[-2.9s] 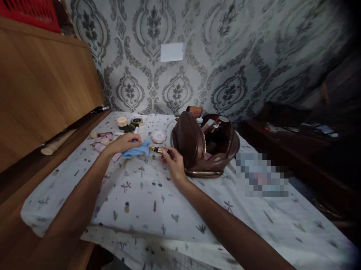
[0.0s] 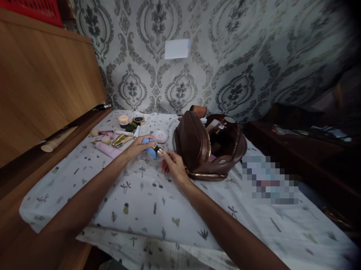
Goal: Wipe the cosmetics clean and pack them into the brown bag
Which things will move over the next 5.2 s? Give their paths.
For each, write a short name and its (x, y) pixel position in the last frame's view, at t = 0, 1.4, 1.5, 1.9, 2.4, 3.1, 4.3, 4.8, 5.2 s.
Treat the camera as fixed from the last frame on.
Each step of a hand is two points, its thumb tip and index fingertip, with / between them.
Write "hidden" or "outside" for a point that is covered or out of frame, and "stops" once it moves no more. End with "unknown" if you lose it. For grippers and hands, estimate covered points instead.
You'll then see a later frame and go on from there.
gold and black cosmetic bottle: (159, 151) (164, 155) (163, 155) (161, 155) (159, 153) (157, 151) (159, 153) (166, 147) (164, 148)
left hand: (156, 142)/(155, 143) (163, 146)/(158, 148) (162, 148)/(158, 149) (160, 146)/(158, 147) (157, 143)/(158, 144) (155, 132)/(153, 142) (161, 142)/(158, 151) (167, 157)/(165, 154) (164, 157)/(164, 153)
right hand: (161, 150)/(161, 158) (157, 153)/(162, 154) (157, 154)/(161, 156) (161, 148)/(159, 157) (161, 150)/(158, 155) (158, 152)/(156, 155) (157, 154)/(160, 150) (164, 150)/(162, 147) (162, 149)/(161, 152)

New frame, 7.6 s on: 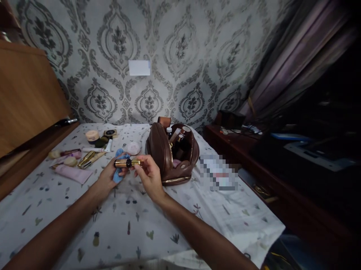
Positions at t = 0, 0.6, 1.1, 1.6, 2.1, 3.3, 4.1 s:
blue cleaning cloth: (118, 171) (179, 180) (180, 191) (180, 192) (180, 193) (178, 191) (169, 187)
gold and black cosmetic bottle: (127, 163) (192, 145) (185, 151) (184, 151) (184, 153) stops
left hand: (128, 153)/(128, 157) (183, 185)/(183, 164) (177, 196)/(184, 173) (174, 197)/(183, 173) (174, 197)/(182, 174) (174, 195)/(182, 170) (159, 187)/(173, 169)
right hand: (135, 164)/(135, 161) (203, 137)/(199, 133) (185, 150)/(185, 151) (185, 149)/(185, 149) (188, 150)/(189, 154) (187, 149)/(186, 154) (183, 170)/(178, 170)

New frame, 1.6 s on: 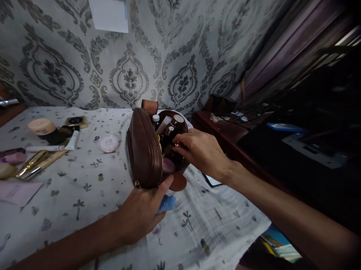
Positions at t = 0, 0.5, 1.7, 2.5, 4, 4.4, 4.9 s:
blue cleaning cloth: (167, 203) (167, 204) (166, 204) (153, 200) (154, 209) stops
left hand: (159, 209)/(172, 177) (160, 209)/(171, 178) (160, 208)/(170, 175) (140, 201)/(159, 175) (136, 210)/(160, 181) (134, 208)/(160, 182) (136, 208)/(160, 186)
right hand: (176, 147)/(176, 146) (179, 148)/(179, 152) (178, 149)/(177, 153) (173, 183)/(166, 180) (174, 191)/(166, 178) (177, 185)/(167, 175) (191, 187)/(171, 179)

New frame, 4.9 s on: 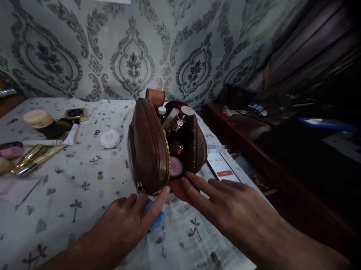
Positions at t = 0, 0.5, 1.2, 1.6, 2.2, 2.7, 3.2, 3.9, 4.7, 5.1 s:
blue cleaning cloth: (155, 218) (147, 204) (73, 155) (39, 132) (90, 161) (39, 158) outside outside (30, 142) (85, 159)
small pink and purple tube: (11, 152) (11, 152) (11, 152) (11, 152) (11, 152) (11, 152) hidden hidden (46, 147) (63, 163)
left hand: (136, 211)/(165, 191) (130, 208)/(159, 187) (42, 142)/(45, 128) (41, 137)/(50, 132) (83, 166)/(92, 161) (31, 154)/(41, 147) outside (8, 154)/outside (38, 144)/(32, 141) (92, 163)/(85, 161)
right hand: (202, 195)/(178, 184) (210, 220)/(190, 192) (85, 207)/(76, 205) (88, 205)/(83, 207) (80, 209)/(84, 204) (77, 210)/(84, 205) (76, 211)/(85, 205) (85, 208)/(82, 211) (76, 213)/(82, 209) (95, 193)/(101, 172)

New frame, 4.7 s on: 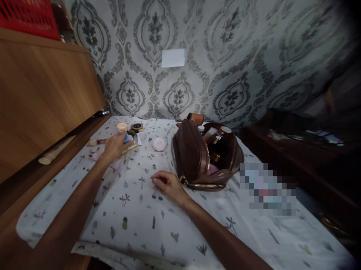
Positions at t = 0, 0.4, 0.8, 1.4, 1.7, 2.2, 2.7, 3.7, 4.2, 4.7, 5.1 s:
blue cleaning cloth: (127, 139) (150, 153) (148, 156) (148, 159) (144, 158) (148, 159) (137, 157) (153, 166) (155, 163) (144, 153) (150, 158)
small pink and purple tube: (128, 143) (135, 153) (147, 168) (147, 168) (147, 169) (144, 168) (143, 166) (153, 165) (154, 165) (149, 164) (152, 165)
left hand: (131, 140)/(126, 139) (154, 157)/(150, 155) (154, 147)/(152, 152) (147, 161)/(147, 158) (141, 160)/(142, 157) (147, 158)/(149, 156) (137, 154)/(137, 156) (152, 167)/(155, 163) (149, 166)/(156, 159) (142, 159)/(149, 150) (148, 165)/(155, 159)
right hand: (151, 180)/(151, 181) (158, 174)/(158, 164) (155, 176)/(157, 165) (150, 172)/(151, 164) (152, 173)/(153, 168) (153, 168)/(156, 165) (155, 166)/(157, 163) (156, 165)/(157, 162) (155, 165)/(159, 161) (161, 159)/(162, 161) (162, 158)/(163, 165)

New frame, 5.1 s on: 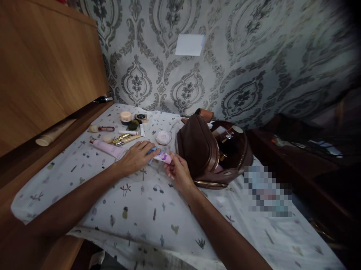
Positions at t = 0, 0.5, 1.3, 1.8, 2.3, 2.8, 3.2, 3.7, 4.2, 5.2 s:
blue cleaning cloth: (155, 150) (152, 157) (200, 176) hidden hidden hidden hidden (207, 206) (157, 158) (117, 142)
small pink and purple tube: (163, 157) (164, 157) (267, 139) (246, 155) (237, 160) (234, 166) (235, 166) (240, 164) (238, 160) (238, 160)
left hand: (152, 157)/(160, 151) (156, 158)/(155, 154) (212, 169)/(222, 168) (202, 196)/(226, 184) (202, 193)/(226, 183) (205, 191)/(226, 183) (199, 192)/(224, 184) (203, 195)/(224, 193) (155, 158)/(161, 154) (114, 128)/(116, 123)
right hand: (169, 151)/(167, 158) (165, 153)/(167, 158) (300, 134)/(289, 127) (250, 148)/(249, 154) (237, 157)/(237, 161) (239, 155)/(241, 160) (243, 157)/(238, 160) (247, 166)/(240, 166) (182, 190)/(179, 195) (151, 175)/(149, 178)

